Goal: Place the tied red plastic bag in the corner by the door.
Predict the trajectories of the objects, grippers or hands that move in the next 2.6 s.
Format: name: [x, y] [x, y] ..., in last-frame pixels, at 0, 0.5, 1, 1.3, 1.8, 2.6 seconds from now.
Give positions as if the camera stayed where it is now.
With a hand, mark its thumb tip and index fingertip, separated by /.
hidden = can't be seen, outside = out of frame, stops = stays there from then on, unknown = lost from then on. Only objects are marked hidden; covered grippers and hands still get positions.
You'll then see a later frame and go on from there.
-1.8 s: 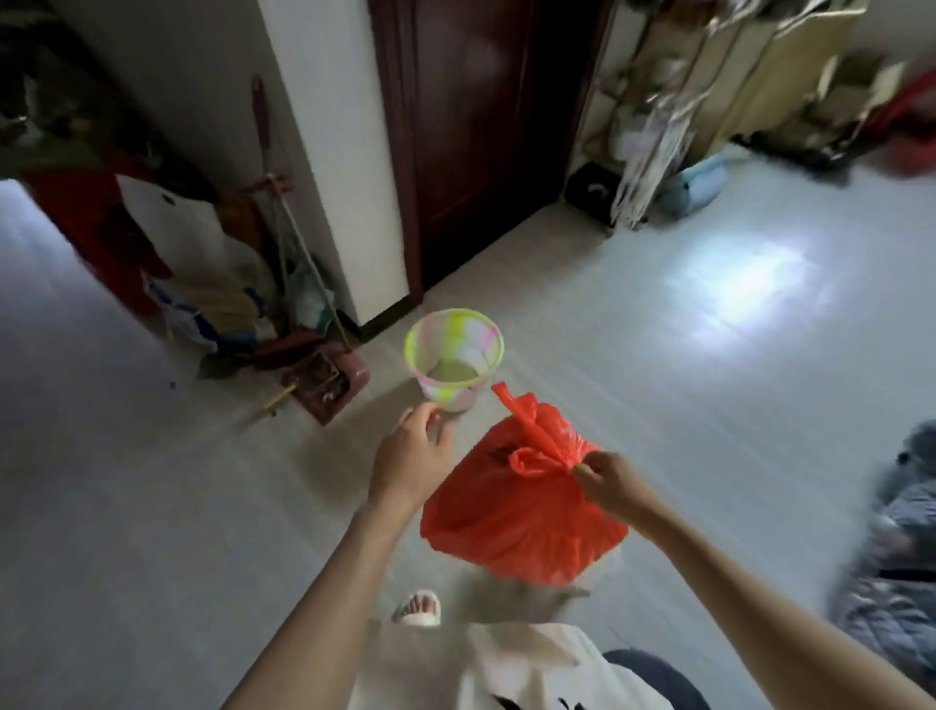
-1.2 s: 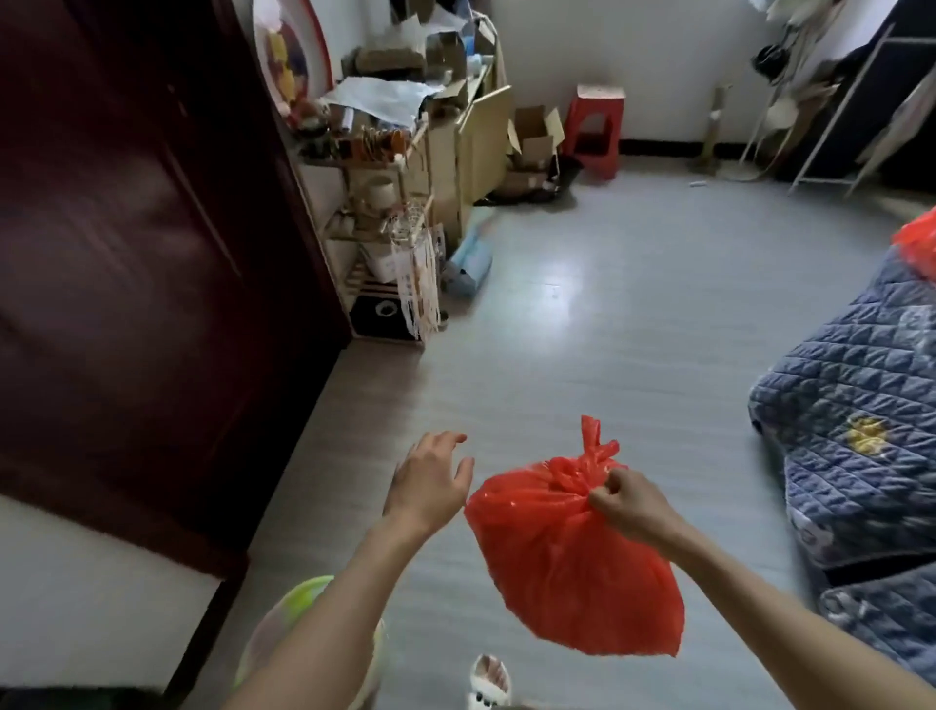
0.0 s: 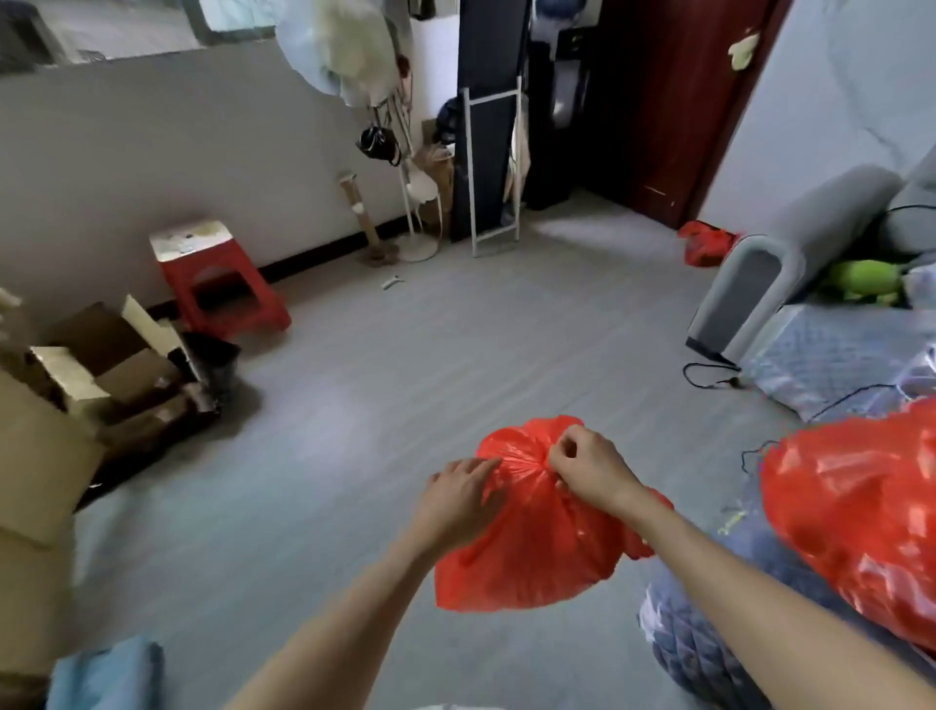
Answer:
red plastic trash bag: [538, 524] [549, 264] [636, 172] [675, 144] [731, 140] [730, 245]
left hand: [505, 484]/[502, 450] [540, 250]/[544, 241] [627, 161]/[626, 168] [668, 139]/[672, 136] [720, 144]/[728, 139] [714, 245]/[722, 247]
right hand: [551, 452]/[557, 462] [572, 228]/[573, 226] [651, 147]/[652, 145] [695, 123]/[693, 124] [746, 130]/[743, 136] [732, 244]/[730, 246]

